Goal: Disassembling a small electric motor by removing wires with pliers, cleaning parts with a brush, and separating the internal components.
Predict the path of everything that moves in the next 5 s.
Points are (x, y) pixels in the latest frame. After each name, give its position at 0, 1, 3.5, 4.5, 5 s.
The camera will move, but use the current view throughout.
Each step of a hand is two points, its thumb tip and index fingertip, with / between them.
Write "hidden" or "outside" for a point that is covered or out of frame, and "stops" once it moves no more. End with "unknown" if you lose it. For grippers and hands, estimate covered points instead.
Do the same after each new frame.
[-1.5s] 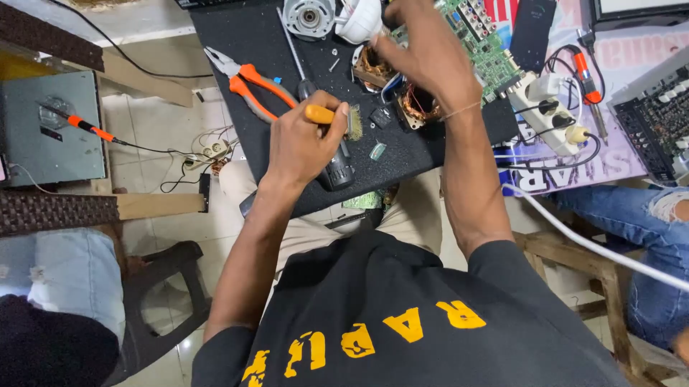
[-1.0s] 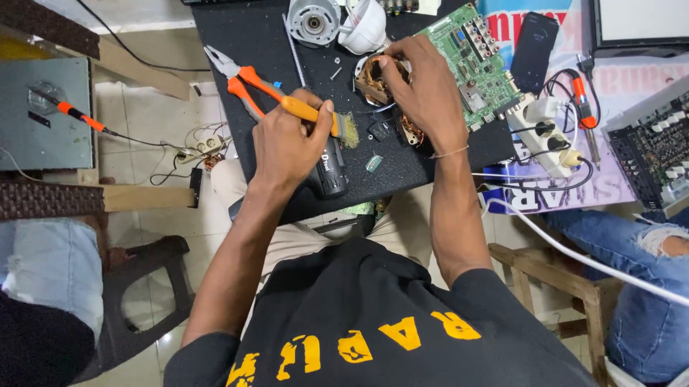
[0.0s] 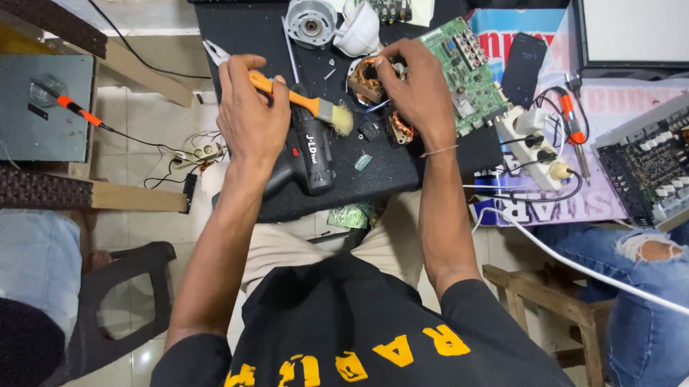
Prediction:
orange-handled paintbrush: (309, 104) (328, 99) stops
grey metal motor end housing: (311, 24) (311, 24) (315, 59) hidden hidden
left hand: (278, 79)/(261, 65) (363, 58)/(350, 55) (307, 18)/(296, 20) unknown
right hand: (380, 59)/(382, 59) (400, 56)/(387, 68) (392, 82)/(386, 65) (414, 59)/(409, 55) (442, 58)/(437, 47)

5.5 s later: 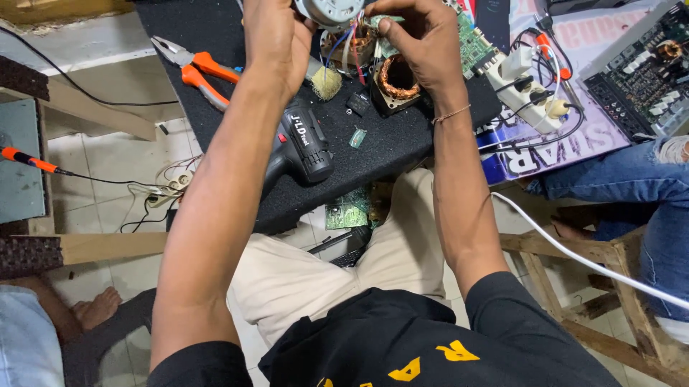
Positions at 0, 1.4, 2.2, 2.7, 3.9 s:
grey metal motor end housing: hidden (435, 13) (435, 15) (426, 18) (426, 26)
right hand: (377, 21)/(374, 10) (465, 3)/outside (485, 7)/(393, 17) (449, 14)/outside (480, 13)/outside

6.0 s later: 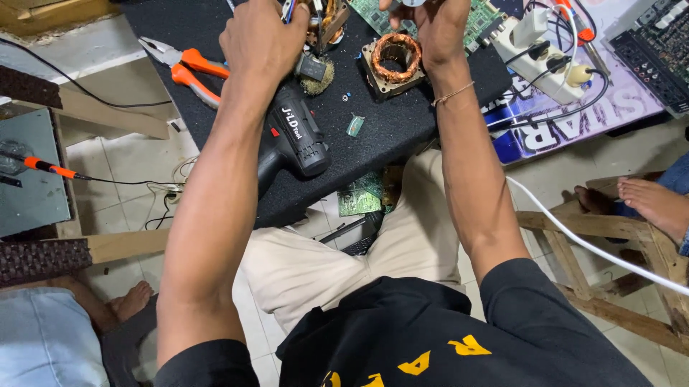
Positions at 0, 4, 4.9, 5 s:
grey metal motor end housing: (412, 4) (388, 3) (376, 2) (377, 2)
copper-wound stator with coloured wires: (326, 19) (346, 17) (322, 12) (321, 12)
left hand: (300, 7)/(281, 32) (319, 12)/(337, 10) (333, 14)/outside (331, 1)/outside

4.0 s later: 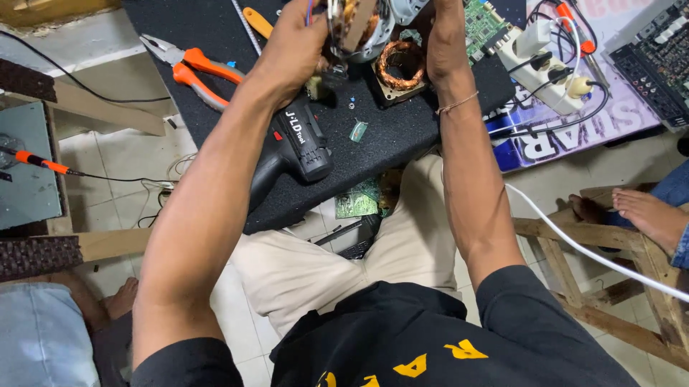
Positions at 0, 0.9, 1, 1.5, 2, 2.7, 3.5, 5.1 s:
grey metal motor end housing: (398, 11) (387, 10) (388, 10) (385, 13) (381, 10) (381, 11) (384, 6) hidden
copper-wound stator with coloured wires: (356, 24) (333, 18) (332, 18) (327, 22) (321, 16) (318, 19) (315, 13) (326, 26)
left hand: (329, 18)/(347, 17) (344, 21)/outside (343, 8)/outside outside outside/(346, 21) outside/(336, 12) outside outside/(323, 14)

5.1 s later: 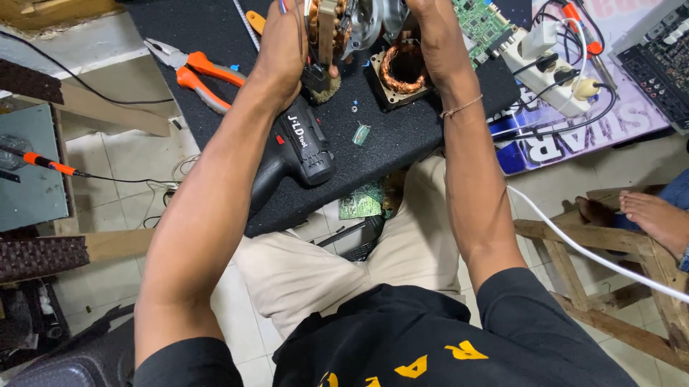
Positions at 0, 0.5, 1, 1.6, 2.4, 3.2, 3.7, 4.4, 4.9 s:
grey metal motor end housing: hidden (378, 24) (385, 20) (393, 15) (392, 13) (399, 9) (411, 16) (405, 8) (394, 14)
copper-wound stator with coloured wires: (326, 29) (332, 31) (325, 29) (313, 18) (325, 17) (340, 21) (356, 28) (330, 36) (339, 44)
left hand: (318, 3)/(323, 17) (324, 8)/(327, 26) (314, 6)/(319, 13) outside outside (342, 16)/outside (346, 25)/outside (320, 24)/outside (323, 38)/(334, 3)

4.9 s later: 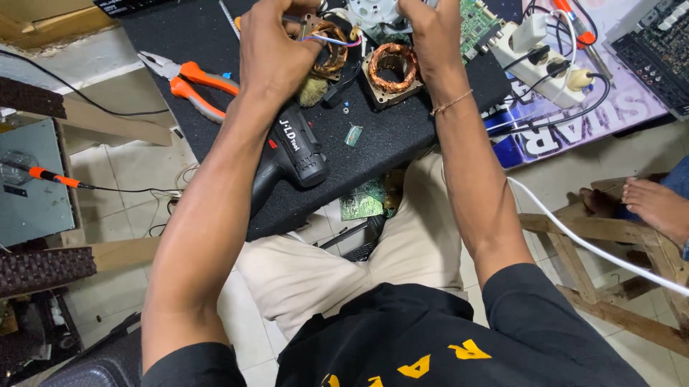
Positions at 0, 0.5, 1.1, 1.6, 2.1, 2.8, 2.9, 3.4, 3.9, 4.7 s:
grey metal motor end housing: (380, 14) (388, 13) (400, 18) (393, 15) (398, 10) (395, 10) (401, 10) (395, 12) stops
copper-wound stator with coloured wires: (326, 46) (332, 18) (346, 19) (333, 15) (333, 10) (335, 8) (346, 9) stops
left hand: (310, 41)/(319, 6) (318, 4)/outside outside outside outside outside outside outside outside outside
right hand: (400, 14)/outside (389, 6)/outside (381, 23)/outside (377, 17)/outside (384, 6)/outside (394, 6)/outside (393, 8)/outside (383, 12)/outside stops

